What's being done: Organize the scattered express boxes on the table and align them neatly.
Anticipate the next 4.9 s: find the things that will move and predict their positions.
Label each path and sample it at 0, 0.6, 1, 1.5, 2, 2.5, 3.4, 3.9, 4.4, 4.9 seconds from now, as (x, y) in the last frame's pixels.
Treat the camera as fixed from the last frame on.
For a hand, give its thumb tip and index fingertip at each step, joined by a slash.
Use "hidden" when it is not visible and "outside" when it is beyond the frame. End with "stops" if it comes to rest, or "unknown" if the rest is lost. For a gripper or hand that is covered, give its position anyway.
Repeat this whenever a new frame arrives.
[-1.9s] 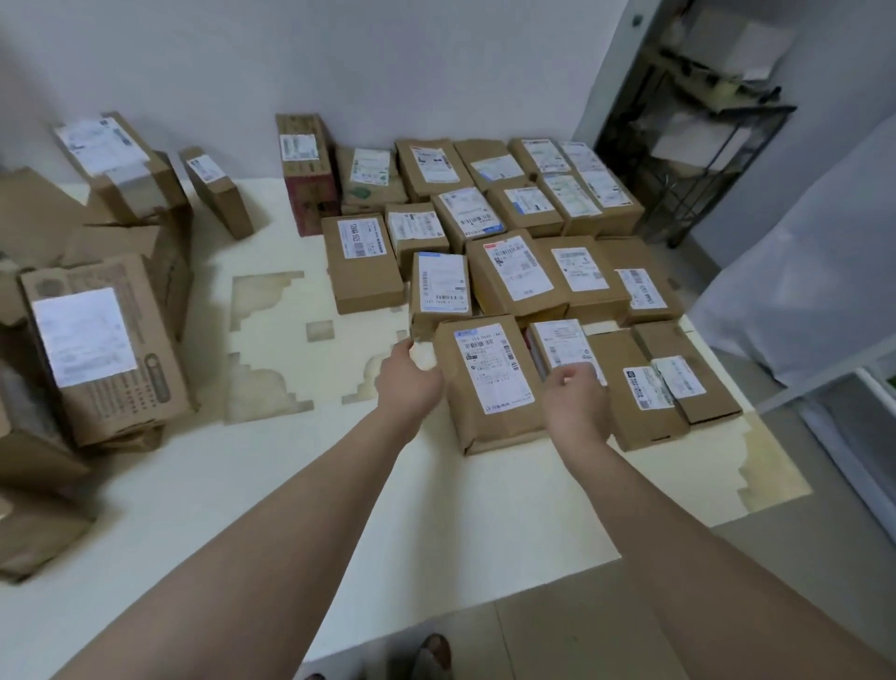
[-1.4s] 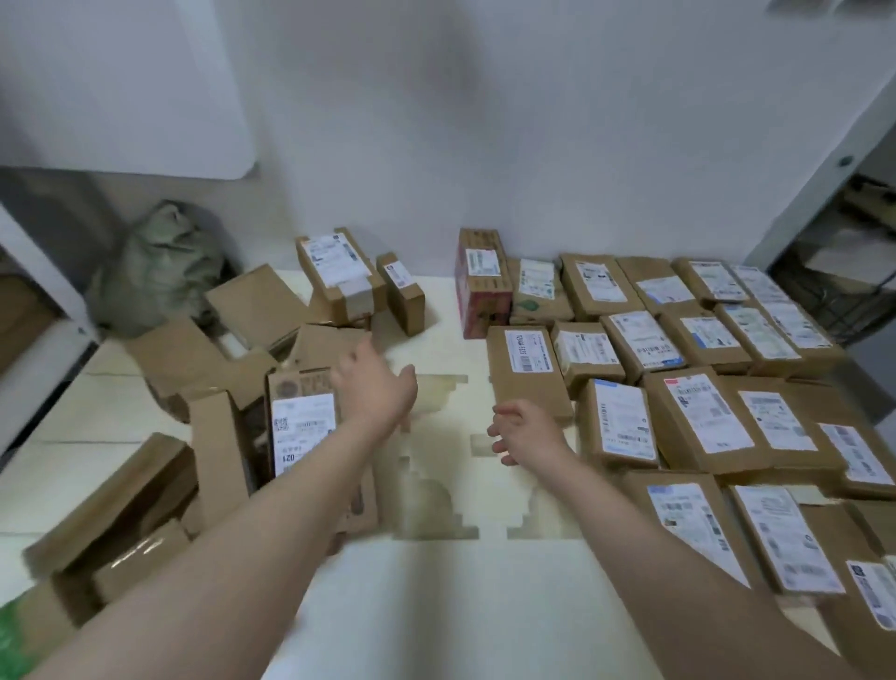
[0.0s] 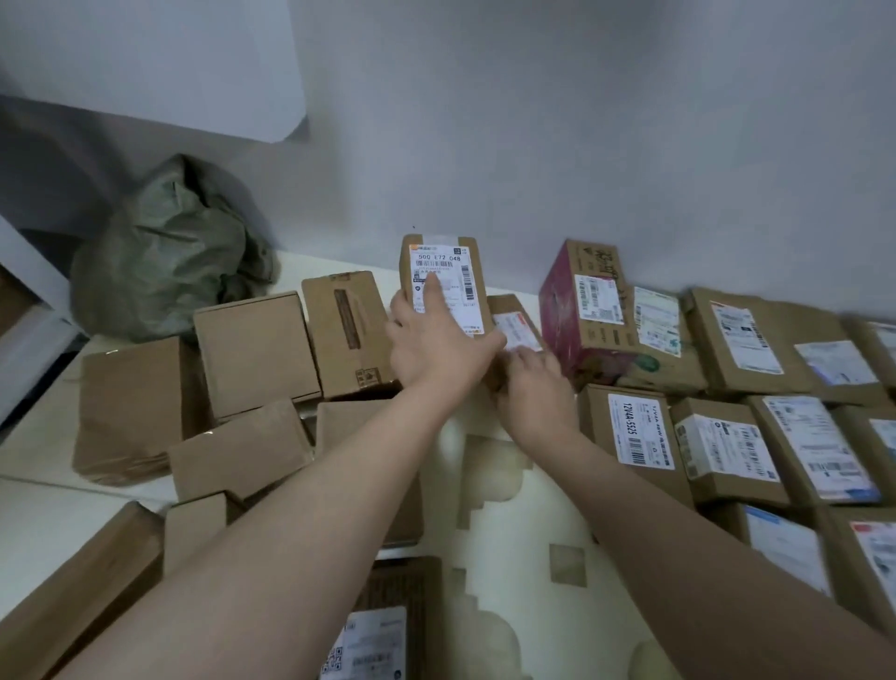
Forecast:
small box with label folded over its edge: (444, 287) (455, 347) (462, 298) stops
small thin box with red-marked label: (514, 331) (515, 350) (520, 315) stops
tall brown box with printed side and red-marked label: (349, 332) (349, 332) (349, 332) (345, 328) (357, 318) (380, 314) stops
square brown box with QR label: (256, 353) (256, 353) (256, 353) (256, 353) (256, 353) (256, 353) (237, 279) (472, 332) (542, 409) (535, 450)
left hand: (500, 329)/(429, 275) (476, 391)/(448, 331) (473, 339)/(460, 311) (309, 307)/(308, 315) (269, 360)/(208, 329) (237, 354)/(172, 337) (176, 267)/(185, 287) (409, 315)/(417, 268) (513, 410)/(498, 364) (480, 386)/(457, 345)
right hand: (505, 385)/(509, 352) (507, 394)/(518, 368) (482, 385)/(492, 343) (370, 340)/(373, 323) (367, 328)/(405, 332) (413, 353)/(421, 339) (289, 280)/(315, 275) (518, 297)/(521, 309) (599, 408)/(608, 407) (570, 473)/(565, 472)

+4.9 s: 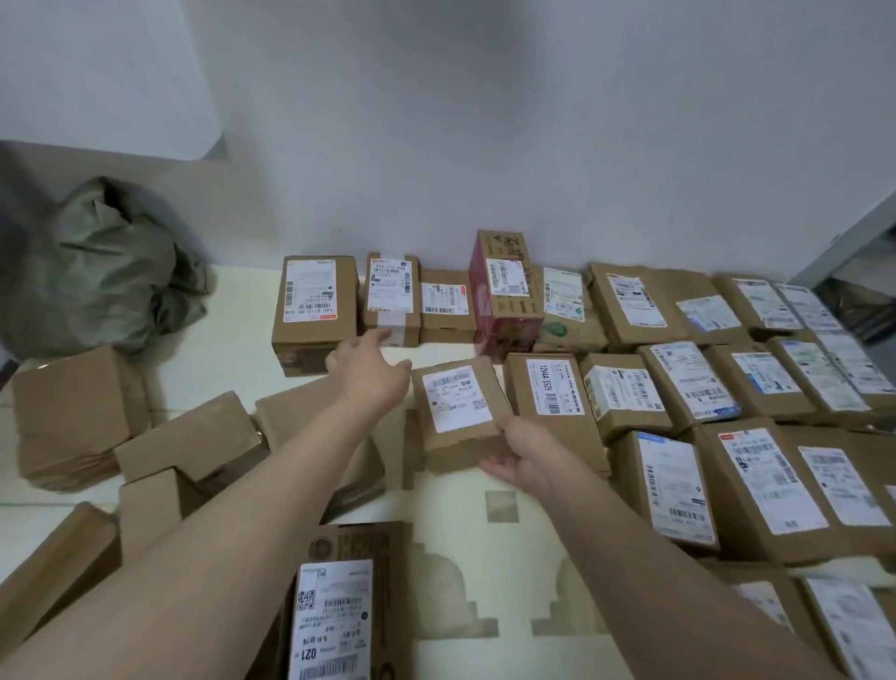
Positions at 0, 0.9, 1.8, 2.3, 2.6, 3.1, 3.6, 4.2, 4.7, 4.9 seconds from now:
brown box with handwritten 16.50: (319, 442) (409, 412) (370, 383) (369, 383) (363, 394) (392, 381) (392, 392) stops
flat printed box with black edge and 021 label: (347, 606) (347, 606) (347, 606) (347, 606) (347, 606) (347, 606) (352, 647) (537, 633) (600, 632) (588, 604)
left hand: (403, 356)/(382, 325) (357, 378)/(371, 398) (356, 378)/(352, 374) (327, 371)/(348, 372) (373, 414)/(310, 375) (375, 413)/(337, 384) (327, 557)/(294, 520) (493, 642)/(480, 594) outside/(586, 650) (543, 666)/(519, 596)
right hand: (490, 423)/(487, 424) (446, 398)/(436, 415) (370, 374)/(410, 370) (401, 358)/(396, 380) (425, 408)/(414, 420) (442, 445)/(442, 441) (426, 594)/(431, 610) (583, 627)/(589, 588) outside/(577, 643) (562, 674)/(574, 618)

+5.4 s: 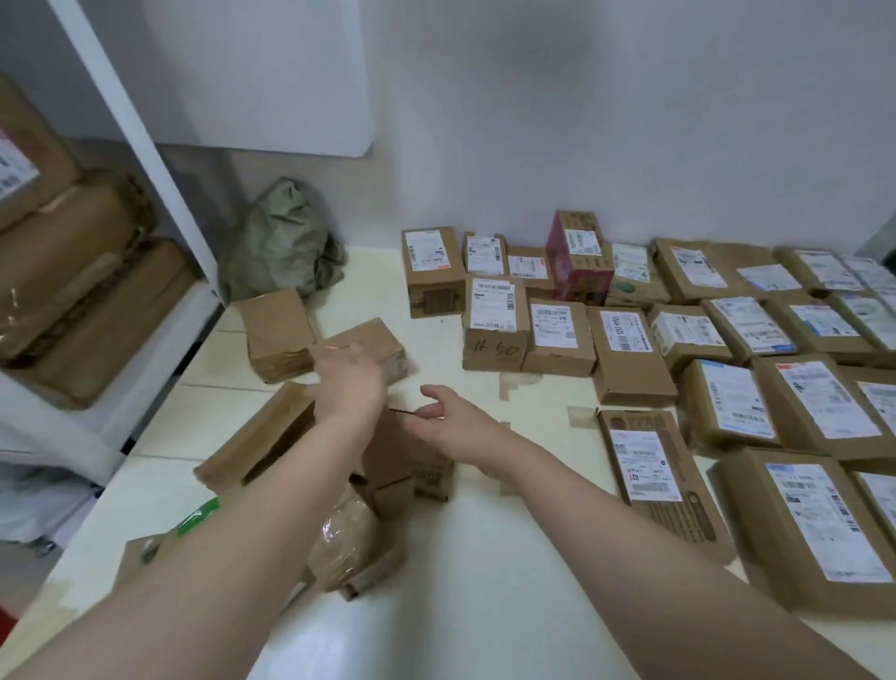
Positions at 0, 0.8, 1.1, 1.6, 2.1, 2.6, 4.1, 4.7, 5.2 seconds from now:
flat plain box with 1244-5525 label: (344, 435) (529, 438) (533, 454) (562, 449) (581, 443) stops
flat box with printed text and slanted label: (406, 451) (406, 451) (406, 451) (406, 451) (401, 453) (466, 423) (485, 423) stops
small taped box with yellowish label: (364, 349) (364, 349) (364, 349) (364, 349) (364, 349) (354, 357) (432, 328) (445, 319) (445, 319)
worn brown box with handwritten 2280: (279, 334) (279, 334) (279, 334) (279, 334) (279, 334) (279, 334) (279, 334) (278, 320) (362, 309)
left hand: (349, 344)/(331, 364) (486, 389)/(494, 409) (513, 462)/(511, 460) (540, 480)/(542, 468) (391, 409)/(369, 404) (407, 341)/(382, 345) (423, 315)/(416, 335) (319, 336)/(262, 332) (327, 318)/(341, 317)
right hand: (397, 414)/(421, 387) (590, 471)/(564, 421) (570, 472)/(575, 452) (598, 479)/(598, 450) (425, 492)/(436, 426) (455, 442)/(477, 442) (482, 349)/(486, 321) (380, 353)/(365, 341) (369, 319)/(384, 327)

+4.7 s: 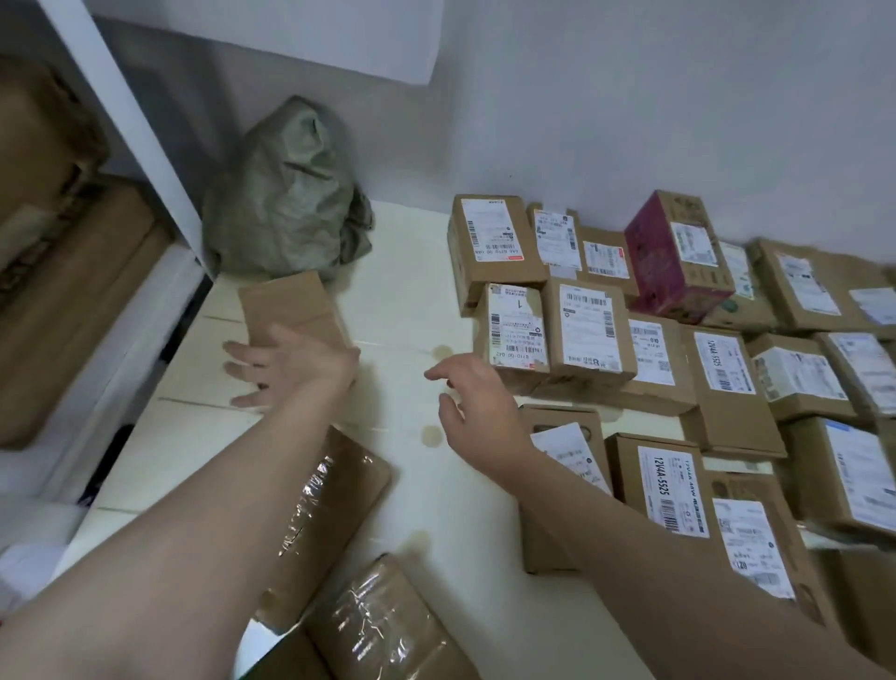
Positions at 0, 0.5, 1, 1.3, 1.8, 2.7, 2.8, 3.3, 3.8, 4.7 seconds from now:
worn brown box with handwritten 2280: (295, 322) (419, 325) (429, 341) (431, 351) stops
long taped box with yellow-cornered label: (325, 519) (325, 519) (325, 519) (325, 519) (358, 516) (364, 516) (362, 511) (373, 482) (373, 497) (373, 497)
brown box wrapped in glossy clear tape: (389, 627) (389, 627) (389, 627) (389, 627) (423, 659) (457, 529) (455, 523) (463, 495) (474, 527) (474, 527)
very small brown box with white label: outside outside outside outside outside outside outside outside outside (445, 616)
left hand: (355, 354)/(276, 342) (374, 339)/(391, 336) (404, 365)/(400, 333) (390, 389)/(348, 349) (372, 559)/(318, 432) (326, 509)/(348, 473) (323, 507)/(351, 471) (334, 497)/(304, 457) outside outside/(417, 633)
right hand: (450, 398)/(428, 377) (435, 347)/(443, 347) (464, 372)/(458, 356) (473, 414)/(460, 402) (367, 658)/(390, 547) (478, 516)/(528, 456) (472, 511)/(531, 442) (450, 545)/(473, 469) outside outside

